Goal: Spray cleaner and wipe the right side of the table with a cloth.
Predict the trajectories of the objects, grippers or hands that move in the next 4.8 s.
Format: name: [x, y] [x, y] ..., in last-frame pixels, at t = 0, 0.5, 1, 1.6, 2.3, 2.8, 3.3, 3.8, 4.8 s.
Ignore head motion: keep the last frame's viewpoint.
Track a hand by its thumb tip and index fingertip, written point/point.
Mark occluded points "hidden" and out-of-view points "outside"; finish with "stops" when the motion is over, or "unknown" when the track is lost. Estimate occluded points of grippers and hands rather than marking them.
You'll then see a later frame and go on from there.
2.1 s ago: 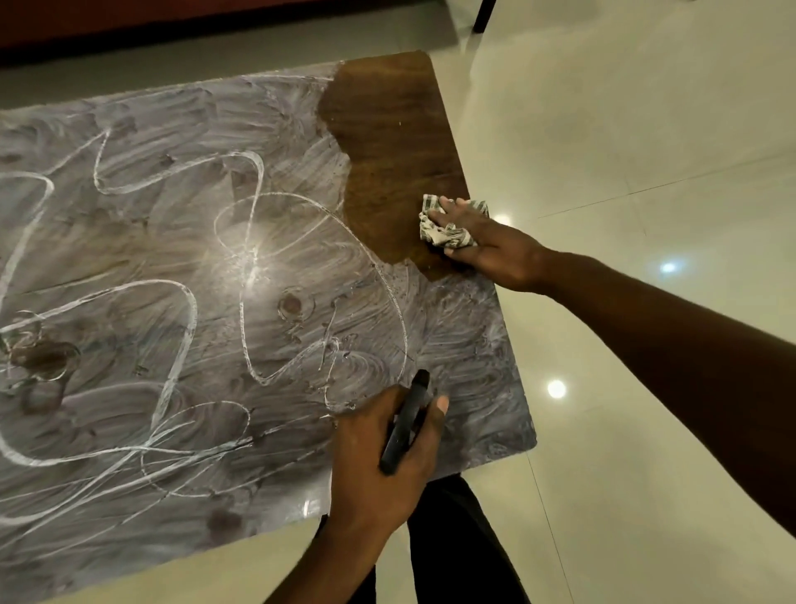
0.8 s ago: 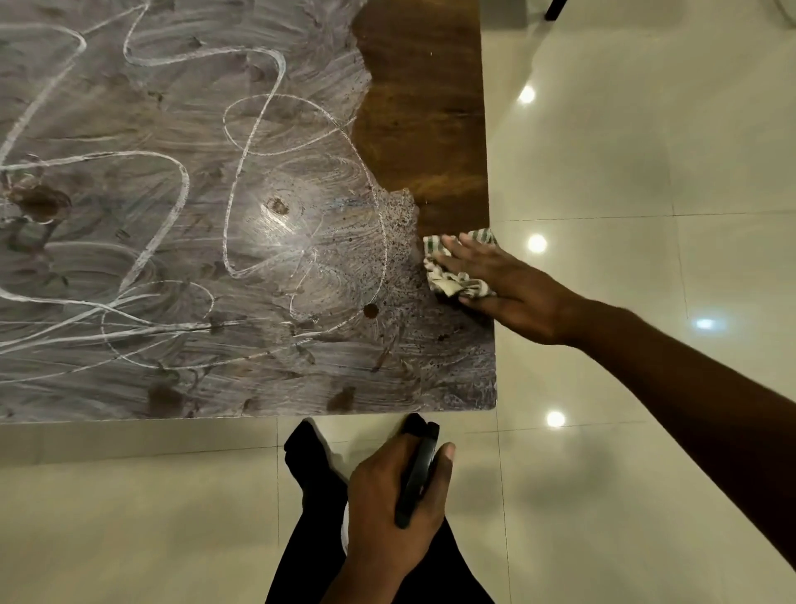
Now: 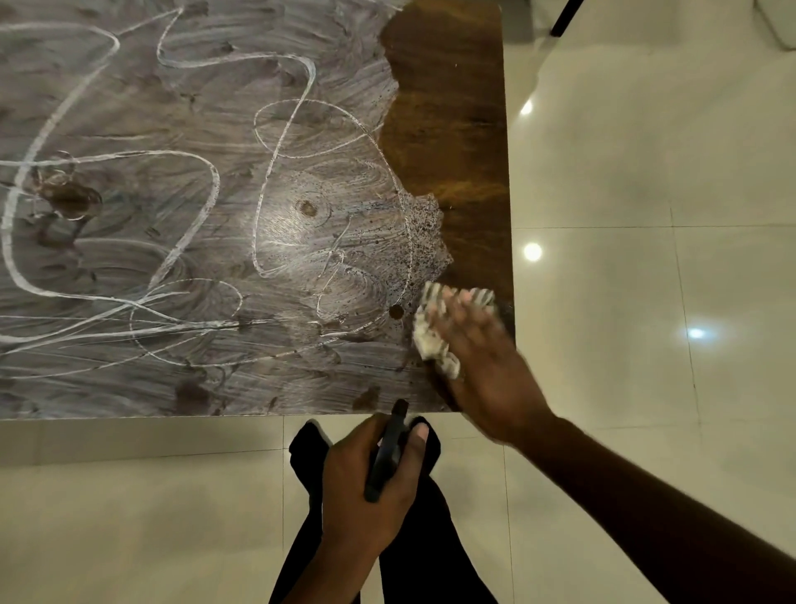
striped cleaning cloth: [448, 321] [423, 273] [453, 206] [441, 164] [346, 136] [369, 47] outside outside [337, 22]
white spray bottle with black trigger: [383, 463] [329, 419] [299, 366] [285, 260] [291, 166] [272, 110] [258, 47] [211, 46] [122, 130]
left hand: [417, 423]/[399, 447] [363, 371]/[359, 390] [341, 317]/[321, 355] [325, 215]/[302, 262] [329, 122]/[319, 151] [309, 59]/[301, 95] outside/[287, 45] [252, 8]/[242, 39] [175, 94]/[158, 135]
right hand: [444, 380]/[431, 325] [415, 309]/[415, 252] [435, 240]/[448, 193] [414, 205]/[433, 156] [350, 194]/[327, 129] [346, 101]/[344, 43] [393, 16]/outside [341, 22]/outside [314, 64]/[322, 17]

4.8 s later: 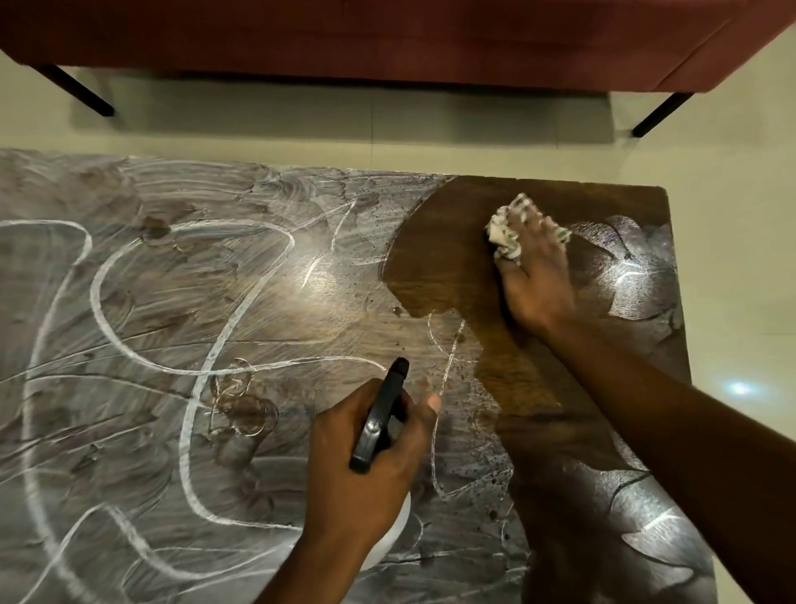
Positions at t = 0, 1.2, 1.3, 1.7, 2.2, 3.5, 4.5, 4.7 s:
striped cleaning cloth: [520, 228] [471, 427] [446, 527] [509, 476] outside [354, 572] [420, 406] [388, 388]
white spray bottle with black trigger: [381, 436] outside outside outside outside outside outside outside
left hand: [436, 397]/[411, 433] outside outside outside outside outside [293, 600]/outside [295, 584]/outside
right hand: [490, 265]/[498, 217] [463, 492]/[452, 433] [468, 573]/[423, 528] [493, 519]/[506, 458] outside/[614, 581] outside/[346, 546] [417, 444]/[407, 382] [375, 427]/[380, 367]

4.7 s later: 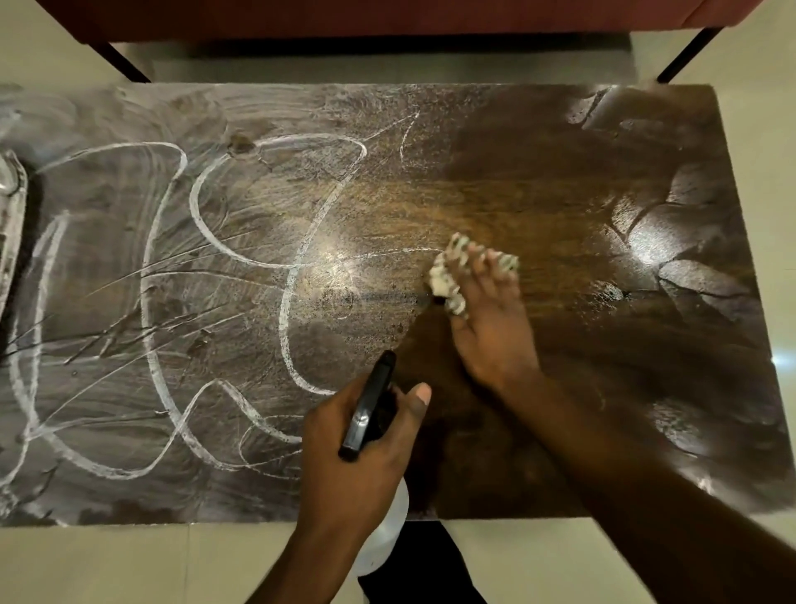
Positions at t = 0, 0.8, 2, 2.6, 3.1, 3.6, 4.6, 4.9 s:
striped cleaning cloth: [465, 270] [371, 280] [374, 134] [353, 144] [367, 194] [360, 227] [412, 451] [346, 487]
white spray bottle with black trigger: [371, 436] [374, 312] [335, 207] [277, 254] [253, 354] [239, 437] outside outside
left hand: [422, 389]/[407, 414] [416, 262]/[405, 286] [373, 161]/[356, 196] [314, 206]/[296, 245] [298, 308]/[276, 349] [286, 396]/[263, 423] [254, 594]/outside [248, 593]/outside
right hand: [455, 308]/[457, 252] [402, 342]/[369, 301] [373, 176]/[359, 117] [352, 182]/[337, 133] [350, 251]/[341, 199] [349, 268]/[350, 217] [418, 488]/[405, 432] [304, 545]/[323, 475]

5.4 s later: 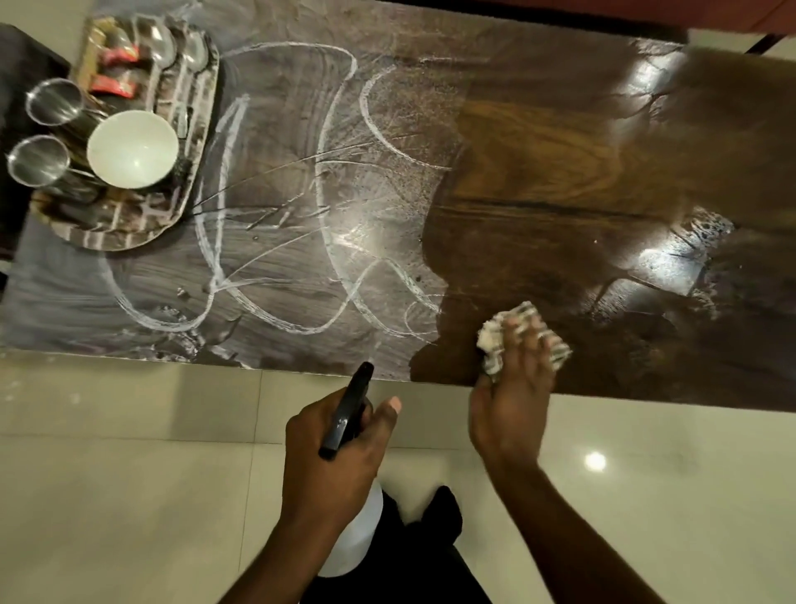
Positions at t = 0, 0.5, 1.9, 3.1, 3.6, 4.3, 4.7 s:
striped cleaning cloth: [517, 339] [492, 277] [492, 135] [553, 18] [421, 53] outside [307, 54]
white spray bottle with black trigger: [347, 446] [321, 406] [365, 213] [372, 92] [369, 79] [297, 81] [263, 79]
left hand: [392, 399]/[364, 436] [369, 367]/[340, 401] [411, 175]/[390, 201] [411, 64]/[391, 90] [407, 46]/[387, 75] [331, 41]/[320, 65] [292, 42]/[275, 72]
right hand: [492, 375]/[517, 327] [481, 313]/[488, 267] [456, 173]/[470, 132] [531, 44]/[544, 12] [435, 86]/[411, 45] [388, 35]/outside [329, 70]/[300, 34]

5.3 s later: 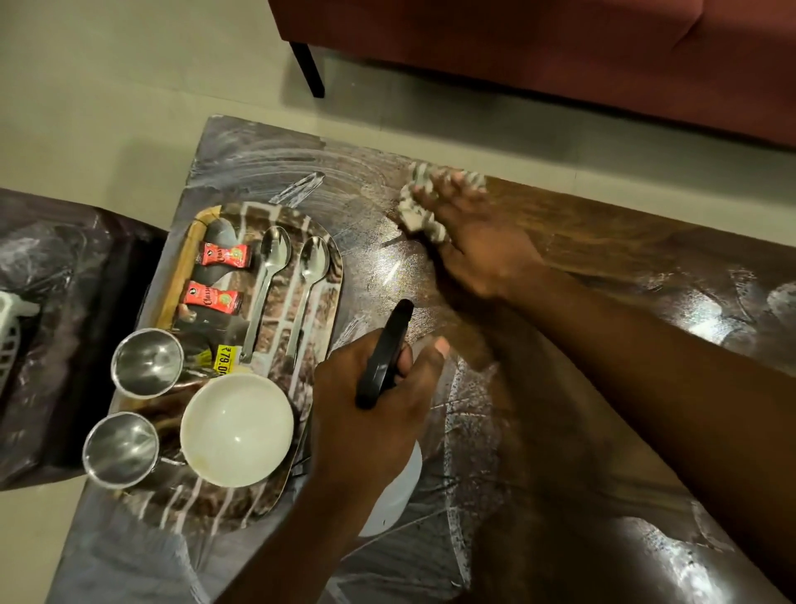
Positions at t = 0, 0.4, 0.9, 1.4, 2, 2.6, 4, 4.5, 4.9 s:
striped cleaning cloth: [433, 199] [390, 367] [379, 419] [433, 465] [388, 550] [360, 477] outside outside outside
white spray bottle with black trigger: [387, 396] [365, 481] [344, 559] outside outside outside outside outside outside
left hand: [434, 344]/[406, 383] [423, 435]/[395, 472] [405, 525]/[375, 547] [454, 600]/outside outside outside outside outside outside
right hand: [433, 244]/[417, 187] [439, 406]/[383, 367] [416, 465]/[361, 431] [462, 539]/[425, 482] outside/[382, 582] [374, 553]/[346, 491] outside outside outside

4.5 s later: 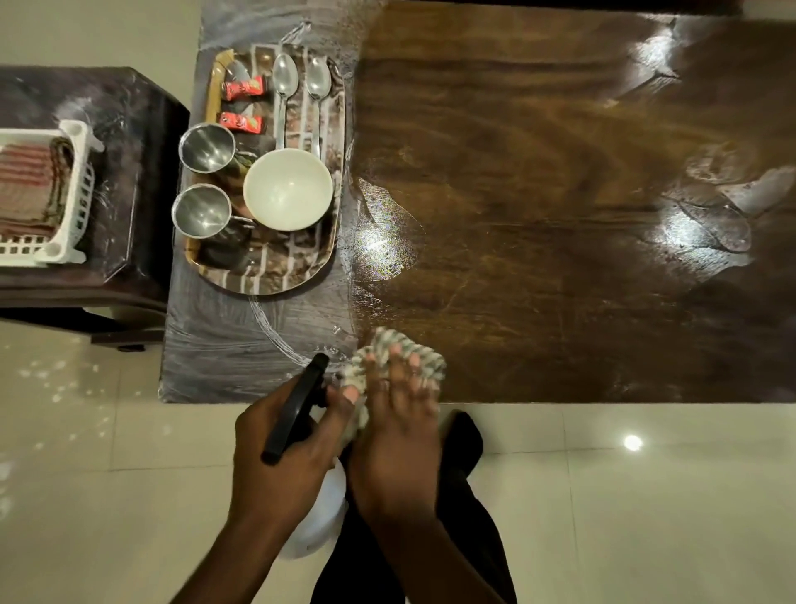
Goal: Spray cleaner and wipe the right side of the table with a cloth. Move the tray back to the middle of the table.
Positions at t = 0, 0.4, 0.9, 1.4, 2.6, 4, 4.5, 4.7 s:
striped cleaning cloth: [393, 367] [334, 329] [347, 323] [364, 337] stops
white spray bottle with black trigger: [301, 446] [180, 395] [170, 344] [162, 327] stops
patterned tray with cups, bowl, spoons and sweets: [269, 168] [269, 168] [269, 168] [269, 168] [275, 160] outside [756, 80] [683, 126]
left hand: [346, 388]/[346, 396] [175, 317]/[205, 338] [154, 292]/[167, 284] [226, 439]/[173, 408] [284, 286]/[255, 288] outside [571, 96]/[541, 71] [532, 133]/[511, 112]
right hand: [365, 420]/[376, 352] [350, 347]/[325, 307] [337, 376]/[330, 318] [332, 214]/[336, 208] [299, 40]/[287, 42] outside outside outside

